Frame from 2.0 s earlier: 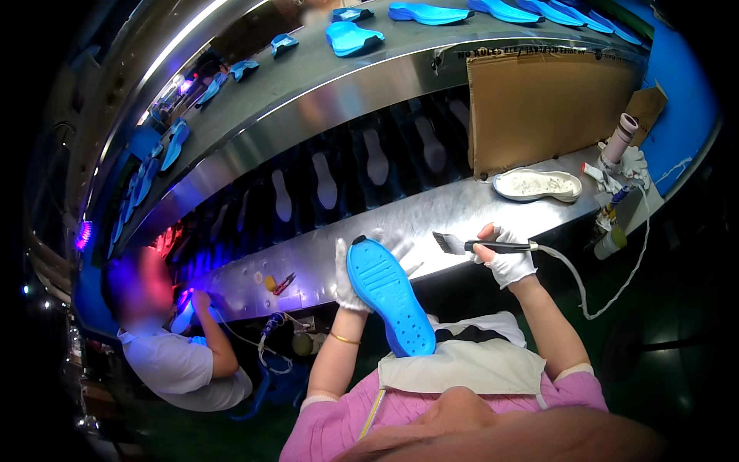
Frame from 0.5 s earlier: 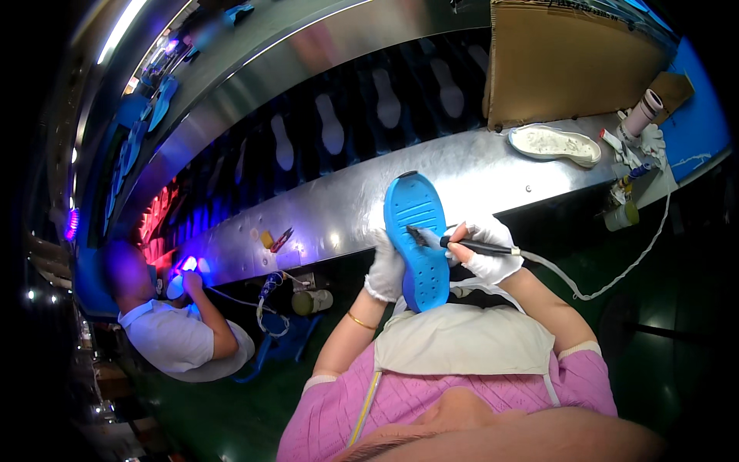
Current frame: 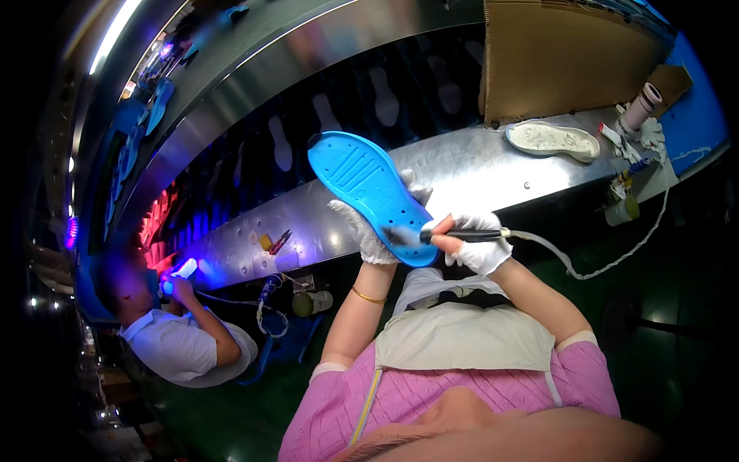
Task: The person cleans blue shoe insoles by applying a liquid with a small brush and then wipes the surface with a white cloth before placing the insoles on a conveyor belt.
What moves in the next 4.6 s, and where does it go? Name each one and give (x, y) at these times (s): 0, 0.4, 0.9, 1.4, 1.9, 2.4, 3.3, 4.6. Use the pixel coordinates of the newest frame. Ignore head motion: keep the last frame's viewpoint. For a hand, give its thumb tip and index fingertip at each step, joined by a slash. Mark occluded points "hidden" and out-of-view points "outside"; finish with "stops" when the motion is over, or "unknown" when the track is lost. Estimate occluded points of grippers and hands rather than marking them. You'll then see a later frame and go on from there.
black-handled brush with feed tube: (450, 236) (450, 221) (450, 225) (452, 215) (468, 180) (453, 195) (448, 233) (447, 227)
blue shoe insole: (372, 196) (350, 178) (408, 164) (408, 171) (362, 151) (430, 216) (387, 191) (386, 148)
left hand: (323, 208)/(381, 165) (305, 211)/(374, 155) (363, 166)/(423, 159) (398, 136)/(416, 157) (311, 144)/(366, 130) (392, 193)/(432, 182) (343, 177)/(386, 160) (339, 170)/(393, 142)
right hand: (435, 244)/(437, 238) (438, 230)/(440, 221) (442, 238)/(443, 232) (444, 229)/(441, 223) (459, 199)/(462, 184) (441, 197)/(445, 185) (433, 242)/(434, 230) (432, 236)/(433, 227)

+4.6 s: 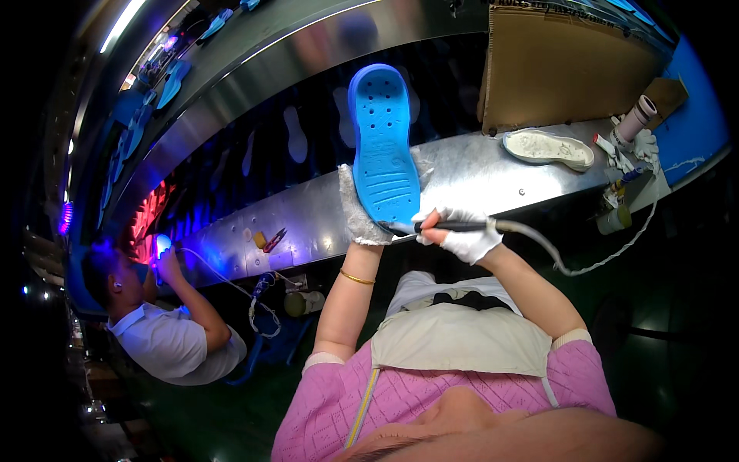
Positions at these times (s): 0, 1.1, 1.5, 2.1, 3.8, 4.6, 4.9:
black-handled brush with feed tube: (441, 226) (437, 214) (451, 207) (453, 205) (508, 187) (464, 202) (484, 201)
blue shoe insole: (383, 148) (429, 171) (430, 182) (404, 166) outside stops
blue shoe insole: (173, 83) (173, 83) (173, 83) (173, 83) (173, 83) (158, 87) (144, 97)
left hand: (338, 167)/(390, 143) (391, 149)/(416, 162) (402, 155)/(425, 172) (363, 173)/(405, 163) (287, 5)/outside (179, 94)/(175, 94) (128, 120)/(134, 107)
right hand: (426, 235)/(427, 226) (426, 232)/(425, 225) (445, 223)/(442, 214) (428, 216)/(428, 208) (493, 196)/(502, 187) (456, 211)/(457, 200) (469, 208)/(473, 197)

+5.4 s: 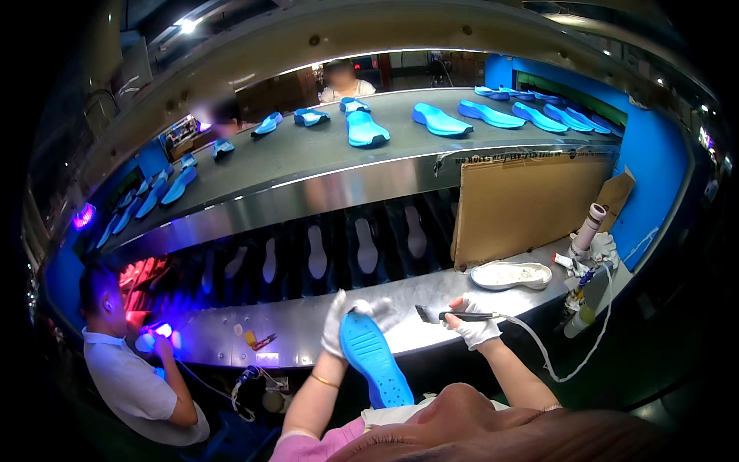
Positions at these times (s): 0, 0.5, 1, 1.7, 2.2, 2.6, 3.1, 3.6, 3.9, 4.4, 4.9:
black-handled brush with feed tube: (457, 315) (428, 306) (415, 342) (430, 350) (416, 338) (416, 330) (422, 331) (438, 312) (452, 301) (431, 300) (412, 340)
blue shoe insole: (375, 360) (401, 340) (395, 340) (391, 333) (356, 293) (364, 278) (394, 292) (402, 299) (367, 263) (403, 330) (387, 319)
left hand: (333, 292)/(363, 305) (360, 310)/(395, 301) (354, 309)/(394, 305) (361, 325)/(406, 328) (320, 303)/(370, 278) (329, 298)/(376, 274) (391, 268)/(402, 282) (402, 273)/(403, 284) (331, 262)/(367, 259) (370, 312)/(403, 305) (354, 303)/(388, 295)
right hand: (445, 318)/(451, 309) (413, 309)/(418, 304) (406, 342)/(408, 334) (419, 351)/(423, 348) (403, 344)/(405, 339) (407, 336)/(411, 330) (417, 341)/(414, 337) (426, 327)/(429, 322) (441, 314)/(444, 305) (417, 306)/(422, 300) (406, 342)/(407, 332)

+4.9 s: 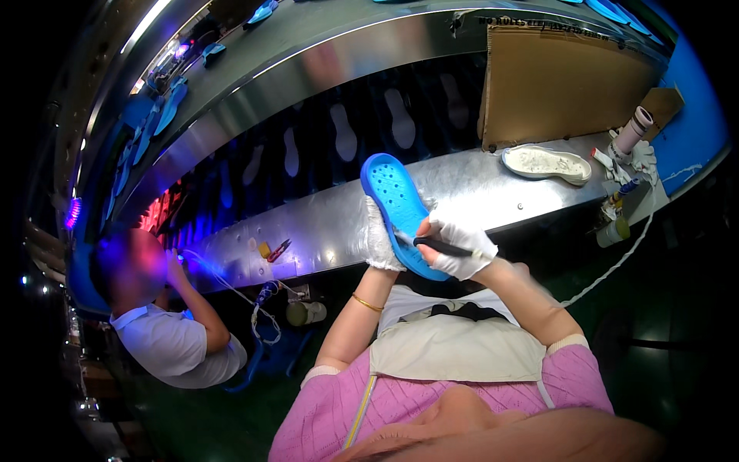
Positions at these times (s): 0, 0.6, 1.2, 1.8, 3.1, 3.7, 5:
black-handled brush with feed tube: (432, 244) (434, 255) (450, 231) (445, 232) (442, 231) (447, 221) (441, 192)
blue shoe insole: (403, 216) (389, 201) (389, 175) (388, 167) (429, 187) (409, 170) (413, 195)
left hand: (363, 198)/(404, 185) (344, 182)/(392, 171) (345, 201)/(397, 176) (345, 183)/(395, 164) (392, 165)/(419, 179) (369, 171)/(412, 168) (373, 198)/(415, 189)
right hand: (425, 246)/(426, 234) (424, 258)/(424, 246) (433, 240)/(433, 235) (430, 241)/(430, 235) (436, 247)/(432, 240) (433, 229)/(435, 219) (436, 198)/(437, 192)

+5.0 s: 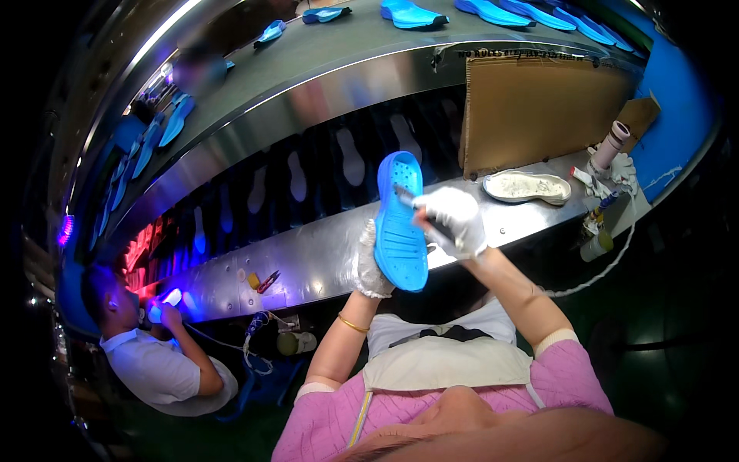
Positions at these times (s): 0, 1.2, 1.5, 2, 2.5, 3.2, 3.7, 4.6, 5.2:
black-handled brush with feed tube: (427, 215) (477, 211) (473, 213) (451, 222) (455, 230) (459, 247) (430, 255) (444, 287) (439, 274)
blue shoe insole: (401, 222) (318, 44) (363, 28) stops
blue shoe insole: (177, 120) (177, 120) (177, 120) (174, 124) (193, 119) (387, 290) (411, 272) (402, 264) (358, 222)
left hand: (363, 224)/(403, 215) (284, 38)/(310, 30) (260, 82)/(246, 65) (167, 134)/(165, 141) (161, 128)/(168, 123) (347, 244)/(401, 240) (364, 240)/(403, 230) (368, 253)/(418, 249) (314, 237)/(370, 199)
right hand: (423, 221)/(424, 214) (464, 223)/(468, 216) (463, 221)/(468, 214) (438, 229)/(442, 221) (445, 237)/(449, 229) (443, 253)/(451, 242) (417, 260)/(423, 249) (436, 291)/(439, 288) (424, 280)/(427, 275)

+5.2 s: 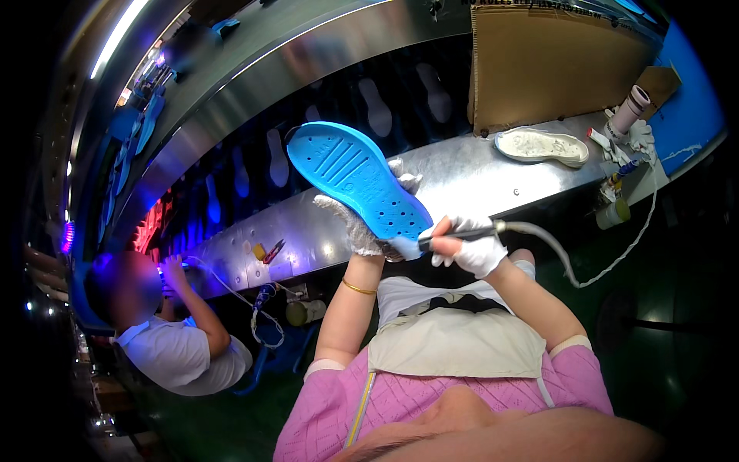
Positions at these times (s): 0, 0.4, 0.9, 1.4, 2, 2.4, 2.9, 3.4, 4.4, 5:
black-handled brush with feed tube: (448, 238) (450, 233) (449, 222) (454, 202) (464, 200) (462, 213) (441, 246) (463, 210) (444, 229) (444, 218)
blue shoe insole: (360, 185) (378, 180) (411, 177) (407, 180) (400, 213) (424, 223) (401, 200) (401, 189) (389, 155) (410, 154)
left hand: (316, 202)/(373, 159) (324, 200)/(396, 159) (402, 149)/(420, 164) (404, 146)/(411, 158) (373, 194)/(407, 188) (385, 201)/(426, 193) (365, 187)/(400, 172) (349, 186)/(402, 167) (343, 175)/(394, 150) (359, 155)/(400, 151)
right hand: (431, 245)/(435, 239) (439, 253)/(438, 240) (444, 238)/(441, 233) (449, 213)/(445, 206) (448, 205)/(457, 197) (443, 221)/(448, 208) (430, 244)/(425, 234) (448, 216)/(449, 208) (430, 242)/(429, 233) (437, 229)/(436, 221)

